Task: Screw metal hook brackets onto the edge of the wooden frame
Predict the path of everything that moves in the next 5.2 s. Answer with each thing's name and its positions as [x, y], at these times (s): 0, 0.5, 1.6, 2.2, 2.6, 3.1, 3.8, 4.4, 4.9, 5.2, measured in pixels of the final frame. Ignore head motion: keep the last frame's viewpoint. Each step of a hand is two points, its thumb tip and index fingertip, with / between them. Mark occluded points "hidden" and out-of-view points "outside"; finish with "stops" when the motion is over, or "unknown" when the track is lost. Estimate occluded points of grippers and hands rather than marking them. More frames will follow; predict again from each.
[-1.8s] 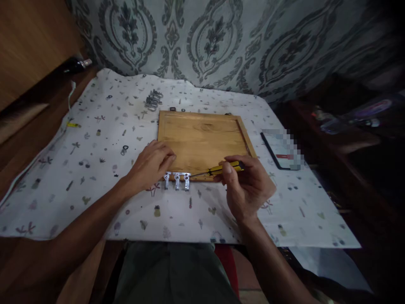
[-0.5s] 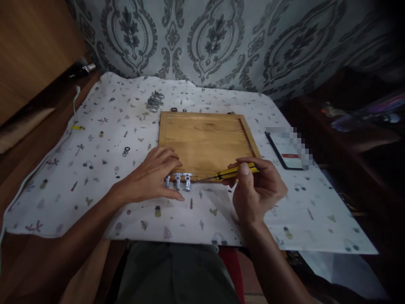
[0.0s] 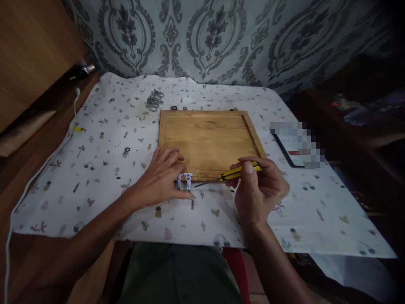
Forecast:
yellow and black screwdriver: [228, 176] [228, 176] [226, 172] [214, 167] [206, 164] [200, 162] [201, 163] [221, 159] [209, 167] [207, 166]
left hand: [196, 200]/[185, 175] [195, 197]/[187, 175] [193, 194]/[185, 177] stops
right hand: [241, 161]/[239, 160] [242, 161]/[240, 160] [242, 159]/[240, 157] [219, 159]/[222, 154] [200, 158]/[205, 158] [193, 161]/[198, 155] [189, 161]/[206, 158] [218, 148]/[232, 152] [204, 158]/[218, 159] [201, 158]/[215, 161]

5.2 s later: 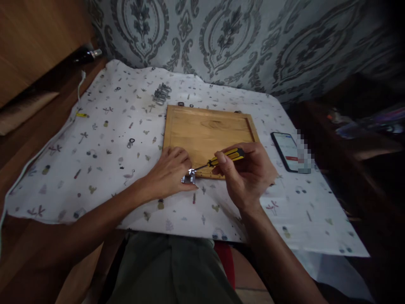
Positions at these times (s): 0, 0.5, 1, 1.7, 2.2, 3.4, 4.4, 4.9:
yellow and black screwdriver: [218, 161] [218, 160] [218, 160] [215, 161] [221, 163] [220, 164] [241, 158] [235, 164]
right hand: [214, 153]/[226, 157] [214, 152]/[225, 155] [212, 152]/[225, 153] [207, 159]/[211, 159] [219, 156]/[223, 157] [217, 160]/[218, 159] [250, 151]/[245, 150] [244, 156]/[241, 156]

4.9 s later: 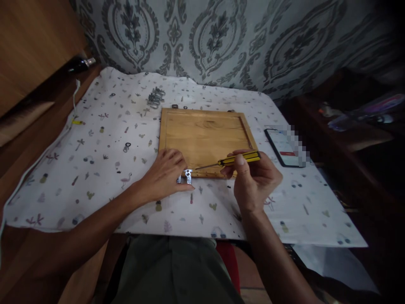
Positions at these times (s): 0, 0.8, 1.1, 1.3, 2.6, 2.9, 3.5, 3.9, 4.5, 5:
yellow and black screwdriver: [227, 162] [229, 166] [228, 171] [226, 172] [229, 173] [236, 174] stops
left hand: [193, 188]/[184, 173] [157, 142]/[155, 150] [155, 142]/[147, 155] [152, 142]/[146, 154] [130, 126]/[137, 121] [133, 115]/[140, 112] [141, 123]/[139, 117] [150, 108]/[147, 101] [148, 106]/[144, 100] [145, 99]/[140, 93]
right hand: [234, 154]/[233, 154] [236, 157]/[234, 158] [232, 160]/[229, 161] [227, 165]/[226, 164] [235, 149]/[220, 150] [237, 146]/[222, 149] [237, 149]/[221, 150] stops

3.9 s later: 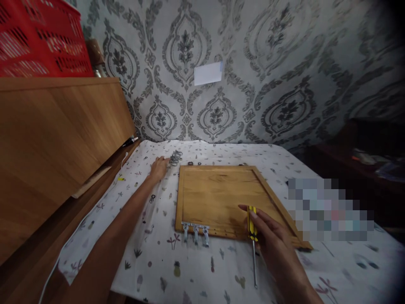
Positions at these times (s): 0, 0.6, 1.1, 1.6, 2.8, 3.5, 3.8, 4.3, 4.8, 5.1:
yellow and black screwdriver: [253, 238] [254, 240] [252, 239] [250, 239] [249, 227] [247, 231] [248, 231] [251, 233] stops
silver metal hook bracket: hidden hidden hidden [165, 168] [168, 179] stops
left hand: [171, 166]/[169, 161] [170, 164]/[167, 160] [168, 160]/[165, 156] [162, 169]/[163, 169] [165, 181]/[166, 182] [162, 180]/[164, 181] [162, 180]/[164, 181] [165, 175]/[166, 174] [165, 162]/[171, 159] [164, 163]/[171, 161]
right hand: [247, 209]/[237, 207] [247, 208]/[237, 204] [245, 209]/[237, 206] [242, 210]/[235, 208] [248, 206]/[249, 203] [246, 206]/[247, 204] [247, 206]/[248, 203] [251, 208]/[249, 204] stops

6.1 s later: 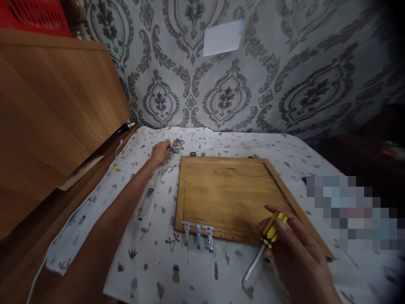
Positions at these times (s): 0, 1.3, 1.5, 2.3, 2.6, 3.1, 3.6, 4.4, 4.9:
left hand: [173, 149]/[171, 144] [170, 152]/[169, 147] [170, 151]/[169, 146] [167, 150]/[165, 146] [166, 161]/[171, 162] unknown
right hand: [270, 216]/[263, 206] [270, 213]/[263, 205] [269, 214]/[263, 207] [272, 216]/[265, 207] [274, 218]/[264, 207] [270, 220]/[262, 208] [272, 221]/[263, 207] [270, 219]/[262, 207] [277, 222]/[265, 209]

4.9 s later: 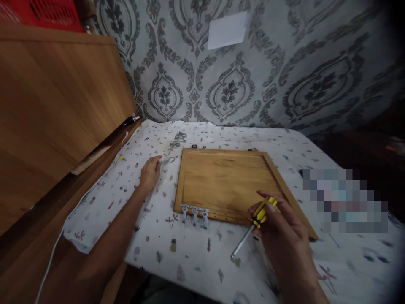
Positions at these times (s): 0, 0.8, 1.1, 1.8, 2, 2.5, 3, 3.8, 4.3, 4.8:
yellow and black screwdriver: [255, 224] [257, 226] [257, 226] [258, 226] [258, 225] [258, 226] [257, 223] [268, 216] [256, 199] [247, 200]
silver metal hook bracket: [171, 160] [171, 160] [171, 160] [171, 160] [171, 160] [171, 160] [170, 160] [174, 167] [201, 184] [222, 205]
left hand: [157, 163]/[162, 157] [165, 150]/[172, 147] [173, 151]/[171, 146] [170, 150]/[168, 145] [170, 150]/[168, 145] [157, 151]/[161, 151] [165, 162]/[165, 163] [173, 166]/[168, 164] [199, 180]/[191, 177] [220, 200]/[218, 198]
right hand: [264, 199]/[257, 192] [267, 200]/[258, 192] [267, 200]/[258, 193] [269, 200]/[259, 193] [269, 201]/[260, 193] [271, 202]/[261, 193] [268, 201]/[261, 193] [285, 197]/[281, 195] [265, 190]/[270, 193] [254, 200]/[255, 202]

